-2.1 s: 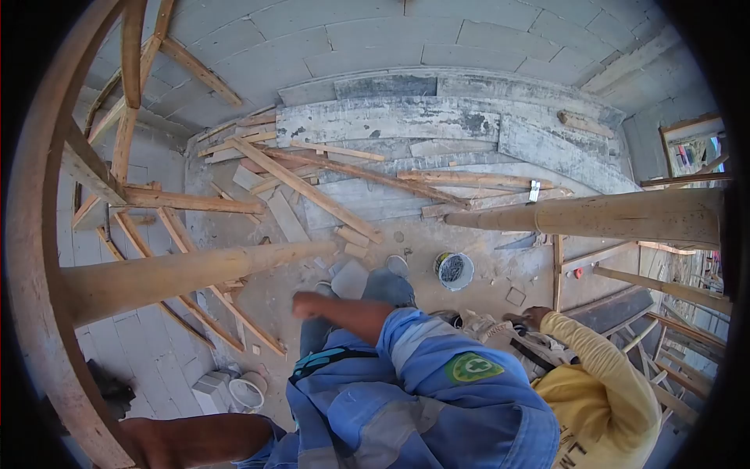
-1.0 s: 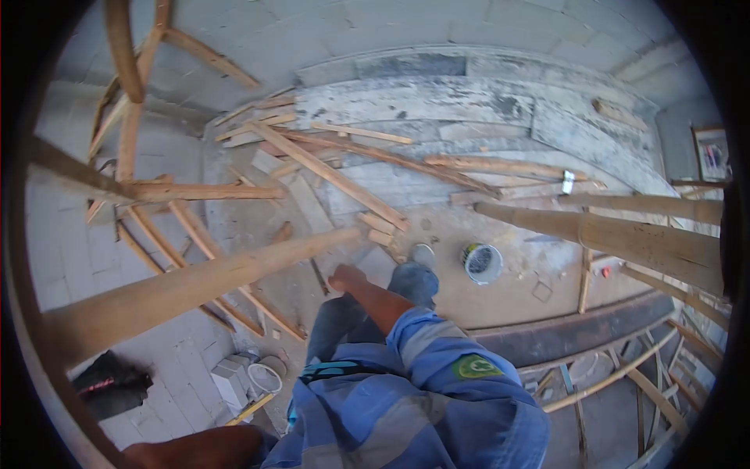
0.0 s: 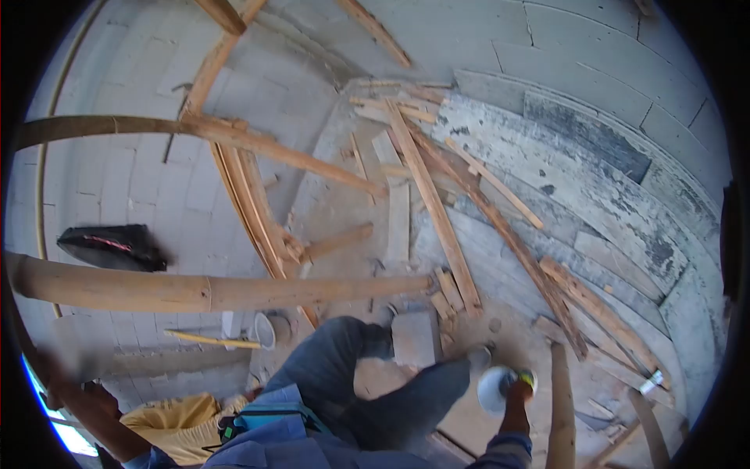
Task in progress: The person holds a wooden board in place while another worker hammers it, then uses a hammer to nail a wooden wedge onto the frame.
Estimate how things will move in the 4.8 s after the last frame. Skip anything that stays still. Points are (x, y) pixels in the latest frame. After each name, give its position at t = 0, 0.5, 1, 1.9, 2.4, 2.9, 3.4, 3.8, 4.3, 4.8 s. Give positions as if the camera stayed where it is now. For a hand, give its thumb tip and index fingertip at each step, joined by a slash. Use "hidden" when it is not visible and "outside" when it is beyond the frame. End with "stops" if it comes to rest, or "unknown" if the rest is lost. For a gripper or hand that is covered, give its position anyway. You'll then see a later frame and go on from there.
small bucket of nails: (502, 388) (424, 333) (401, 331) (376, 356) stops
right hand: (513, 381)/(517, 381) (445, 341)/(449, 339) (396, 349)/(402, 349) (79, 263)/(96, 235) unknown

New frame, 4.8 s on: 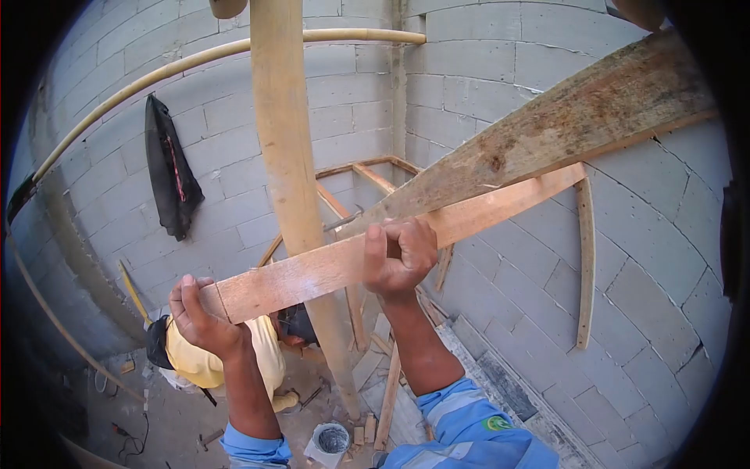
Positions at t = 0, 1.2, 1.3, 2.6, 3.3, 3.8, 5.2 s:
reddish wooden board: (375, 250) (310, 278) (303, 280) (370, 294) (290, 263) (302, 267) hidden
left hand: (183, 283)/(186, 280) (196, 281)/(200, 282) (197, 286)/(200, 285) (209, 327)/(203, 313) (224, 279)/(210, 267) (298, 338)/(271, 293) unknown
right hand: (374, 228)/(384, 240) (356, 250)/(350, 259) (361, 248)/(352, 256) (361, 299)/(364, 290) (333, 251)/(331, 233) (330, 266)/(331, 251) unknown

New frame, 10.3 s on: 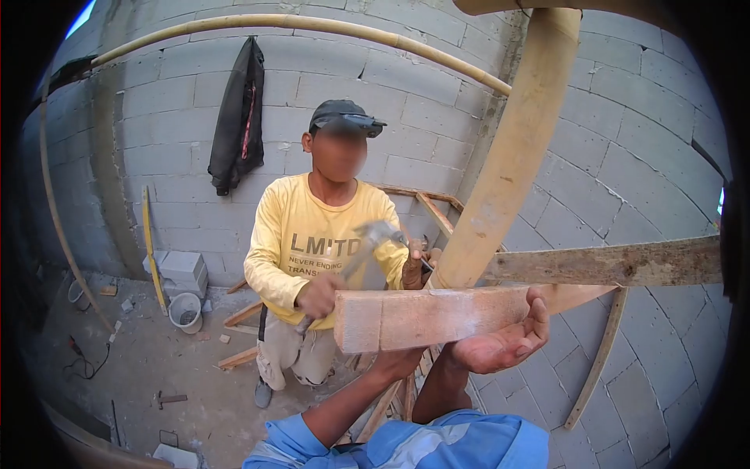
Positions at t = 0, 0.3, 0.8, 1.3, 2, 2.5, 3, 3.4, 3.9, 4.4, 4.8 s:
left hand: (434, 338)/(430, 313) (433, 339)/(430, 317) (433, 338)/(430, 319) (421, 358)/(408, 333) (419, 369)/(405, 344) (419, 371)/(406, 345) (419, 368)/(409, 343) (419, 368)/(407, 343) (419, 370)/(409, 344) (416, 367)/(409, 345) (416, 371)/(407, 350)
right hand: (525, 348)/(541, 299) (523, 348)/(539, 299) (522, 349)/(538, 302) (523, 353)/(541, 303) (518, 352)/(536, 306) (517, 358)/(535, 307) (515, 358)/(534, 305) (513, 352)/(528, 305) (508, 331)/(522, 298) (503, 329)/(523, 299) (507, 334)/(523, 301)

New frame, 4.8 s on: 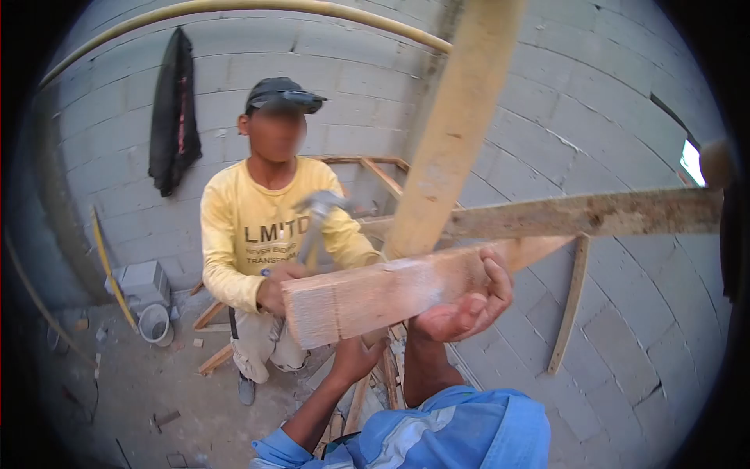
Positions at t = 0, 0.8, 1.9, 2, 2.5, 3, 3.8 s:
right hand: (478, 300)/(489, 261) (491, 310)/(528, 268) (482, 304)/(516, 266) stops

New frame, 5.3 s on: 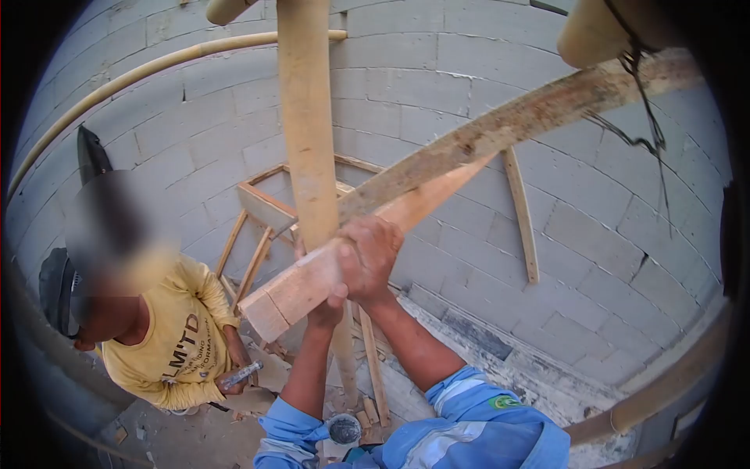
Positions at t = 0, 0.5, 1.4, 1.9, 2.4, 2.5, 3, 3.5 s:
reddish wooden board: (363, 240) (369, 229) (353, 225) (353, 225) (353, 225) (353, 225) (388, 214) (399, 207)
metal claw hammer: (240, 376) (240, 376) (240, 376) (240, 376) outside outside (443, 456) outside
left hand: (347, 288)/(302, 235) (337, 288)/(300, 242) (354, 363)/(288, 347) (350, 442)/(297, 435) (396, 438)/(355, 417) (384, 430)/(344, 408) (326, 282)/(288, 280) (332, 293)/(287, 295)
right hand: (343, 248)/(348, 232) (342, 260)/(348, 241) (305, 423)/(304, 406) outside/(256, 459) outside/(322, 463) outside/(342, 454) (424, 452)/(432, 438) outside

